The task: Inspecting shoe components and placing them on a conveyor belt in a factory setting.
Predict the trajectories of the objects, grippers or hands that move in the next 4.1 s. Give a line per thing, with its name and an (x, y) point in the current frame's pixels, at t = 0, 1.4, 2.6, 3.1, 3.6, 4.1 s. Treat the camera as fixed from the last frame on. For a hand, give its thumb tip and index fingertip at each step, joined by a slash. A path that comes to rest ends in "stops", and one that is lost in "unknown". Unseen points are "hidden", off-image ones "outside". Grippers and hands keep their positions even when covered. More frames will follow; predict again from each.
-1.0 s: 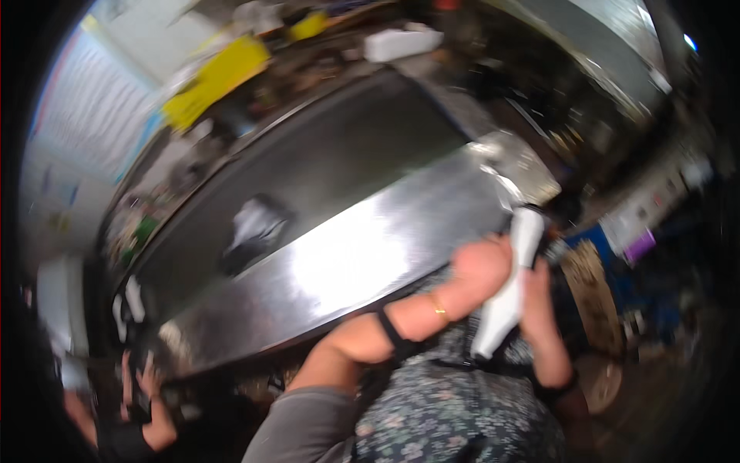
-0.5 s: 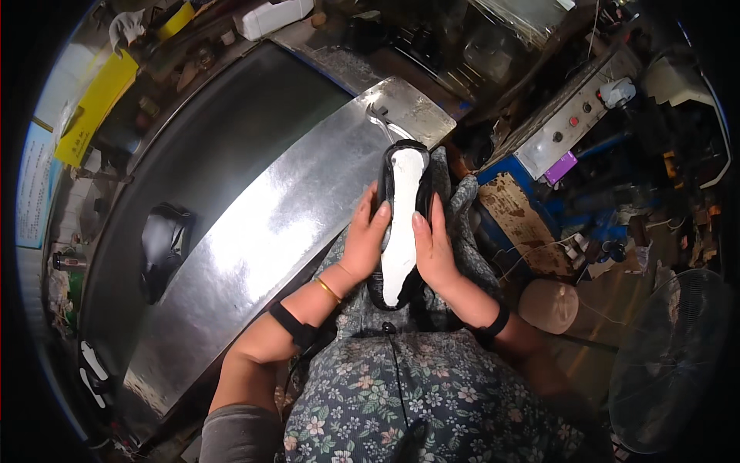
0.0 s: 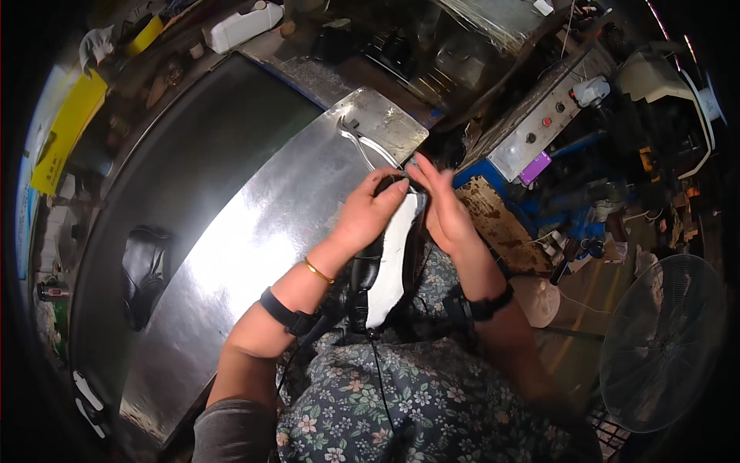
black leather ankle boot with white insole: (390, 252) (462, 286) (339, 47) stops
left hand: (403, 185)/(399, 177) (418, 261)/(422, 229) (307, 218)/(294, 191) stops
right hand: (444, 171)/(418, 160) (521, 270)/(497, 265) (307, 192)/(287, 174) (313, 191)/(289, 173) stops

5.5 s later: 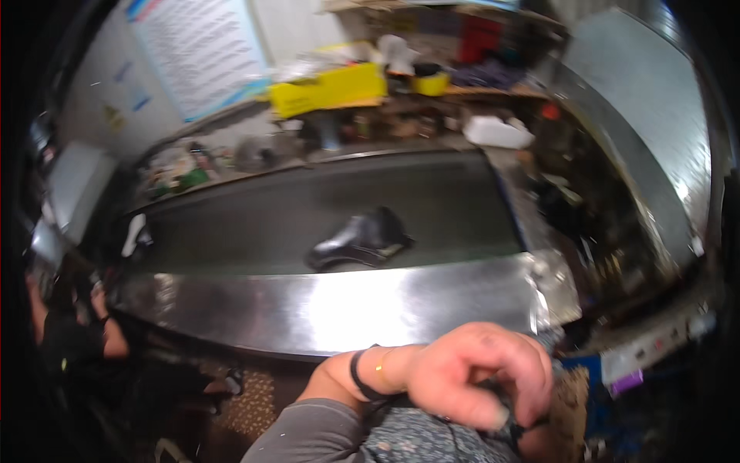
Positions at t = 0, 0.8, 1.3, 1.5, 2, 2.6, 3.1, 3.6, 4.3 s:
black leather ankle boot with white insole: (363, 240) (363, 240) (379, 235) (379, 231) (528, 367) (511, 389) (513, 378) (488, 394) (494, 377)
left hand: (483, 403)/(529, 379) (104, 400)/(128, 409) (342, 252)/(323, 229) (345, 254)/(330, 236) (466, 360)/(482, 385) (540, 386)/(559, 344) (554, 366)/(563, 335) (527, 367)/(529, 340) (525, 343)/(508, 335)
right hand: (496, 364)/(497, 357) (503, 359)/(501, 352) (499, 358)/(498, 353) (498, 358)/(498, 354) (585, 382)/(606, 332) (546, 375)/(561, 353) (533, 389)/(535, 380) (523, 383)/(521, 381) (508, 385)/(531, 374)

